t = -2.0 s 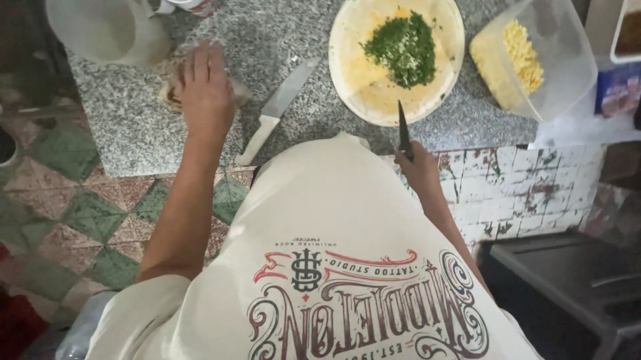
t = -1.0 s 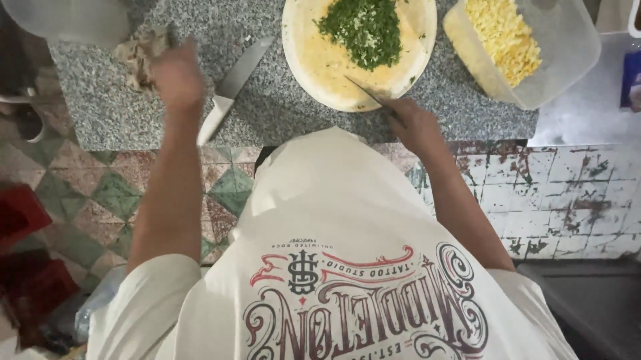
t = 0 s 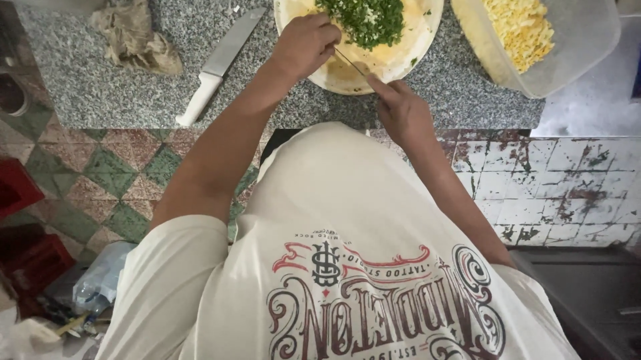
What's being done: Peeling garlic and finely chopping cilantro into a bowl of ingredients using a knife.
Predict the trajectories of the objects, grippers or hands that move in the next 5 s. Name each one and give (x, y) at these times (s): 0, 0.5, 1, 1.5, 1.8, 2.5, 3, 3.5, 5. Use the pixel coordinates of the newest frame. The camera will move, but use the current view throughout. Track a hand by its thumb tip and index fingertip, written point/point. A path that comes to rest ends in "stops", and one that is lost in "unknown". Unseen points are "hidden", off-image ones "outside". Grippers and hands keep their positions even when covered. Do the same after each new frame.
small wooden-handled knife: (361, 72) (357, 70) (357, 71) (354, 75) (354, 74) (354, 76) (364, 93) (374, 96) (355, 65)
right hand: (385, 100)/(369, 77) (384, 97)/(363, 75) (377, 101)/(360, 80) (378, 107)/(360, 82) (377, 109)/(361, 82) (378, 107)/(360, 82) (378, 122)/(374, 99) (389, 128)/(383, 105) (378, 92)/(363, 69)

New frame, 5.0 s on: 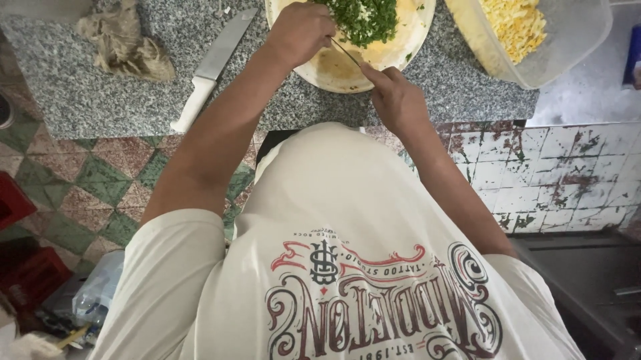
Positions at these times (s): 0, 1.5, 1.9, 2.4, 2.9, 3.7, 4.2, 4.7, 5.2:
right hand: (379, 88)/(364, 66) (378, 91)/(364, 69) (378, 88)/(360, 66) (379, 93)/(368, 68) (362, 99)/(357, 68) stops

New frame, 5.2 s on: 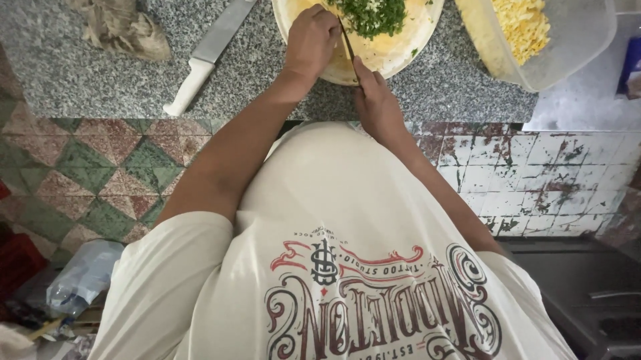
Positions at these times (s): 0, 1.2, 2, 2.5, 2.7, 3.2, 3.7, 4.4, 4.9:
small wooden-handled knife: (351, 52) (350, 52) (350, 55) (353, 62) (350, 58) (353, 64) (348, 58) (353, 65) (353, 56)

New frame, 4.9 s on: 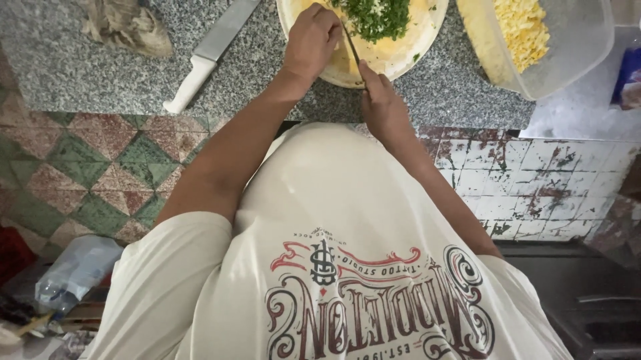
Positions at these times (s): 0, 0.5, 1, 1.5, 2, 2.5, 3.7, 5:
crumpled beige rag: (125, 26) (125, 26) (125, 26) (125, 26) (117, 5) (102, 3) (108, 6) (108, 6)
small wooden-handled knife: (357, 58) (357, 57) (355, 59) (384, 21) (392, 40) (397, 34) (414, 46) (388, 51)
left hand: (332, 24)/(337, 34) (331, 27)/(335, 38) (329, 20)/(339, 19) (285, 40)/(292, 30) (129, 25)/outside (98, 8)/(96, 11) (370, 53)/(411, 15) outside
right hand: (367, 92)/(362, 62) (367, 94)/(363, 64) (376, 96)/(362, 73) (393, 51)/(395, 23) (401, 74)/(398, 47) (404, 75)/(405, 45) (421, 86)/(428, 65) (401, 88)/(399, 77)

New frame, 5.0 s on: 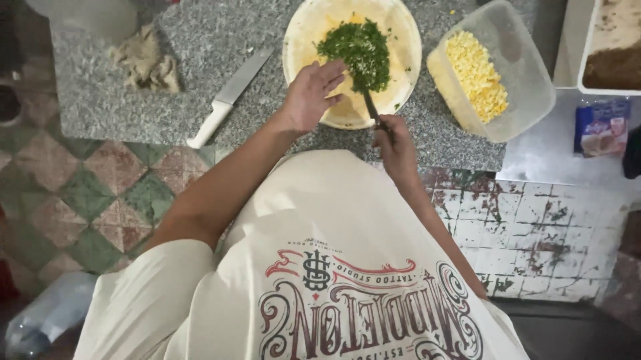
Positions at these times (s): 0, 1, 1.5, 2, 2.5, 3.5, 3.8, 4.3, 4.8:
crumpled beige rag: (146, 61) (146, 61) (146, 61) (171, 59) (188, 68) (161, 63) stops
small wooden-handled knife: (371, 105) (317, 95) (226, 44) stops
large white-handled knife: (228, 96) (212, 90) (209, 46) (204, 48) (182, 89) (399, 148) (416, 147) (434, 155) (427, 146)
left hand: (318, 63)/(342, 59) (205, 137)/(196, 123) (233, 120)/(224, 92) (149, 60)/(142, 39) (164, 51)/(167, 48) (300, 113)/(301, 108) (326, 94)/(344, 76) (370, 148)/(376, 145) (340, 131)/(350, 110)
right hand: (380, 132)/(377, 122) (322, 125)/(311, 113) (210, 80)/(220, 57) (233, 93)/(239, 70) (214, 105)/(214, 88) (400, 179)/(407, 163) (425, 178)/(427, 160) (437, 181)/(443, 165) (427, 178)/(437, 163)

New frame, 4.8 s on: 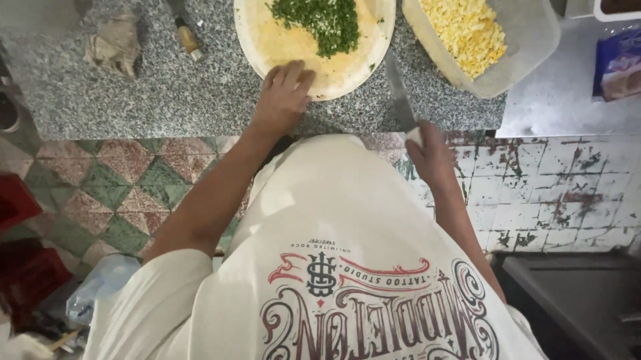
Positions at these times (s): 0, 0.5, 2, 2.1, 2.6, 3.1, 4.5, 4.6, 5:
large white-handled knife: (403, 105) (351, 65) (323, 52) (328, 49) (333, 53) (347, 30) (307, 58) (302, 63) (311, 62)
round cream cutting board: (314, 26) (313, 50) (304, 45) stops
left hand: (311, 97)/(315, 72) (300, 110)/(311, 108) (300, 17)/outside (288, 8)/outside (300, 19)/(326, 4) (287, 6)/(298, 5) (262, 23)/(271, 29) (272, 22)/(274, 29) (269, 25)/(276, 31)
right hand: (408, 141)/(420, 123) (350, 101)/(350, 87) (310, 88)/(328, 68) (327, 89)/(341, 69) (332, 88)/(339, 77) (357, 59)/(363, 43) (319, 91)/(326, 82) (299, 94)/(315, 89) (329, 96)/(333, 83)

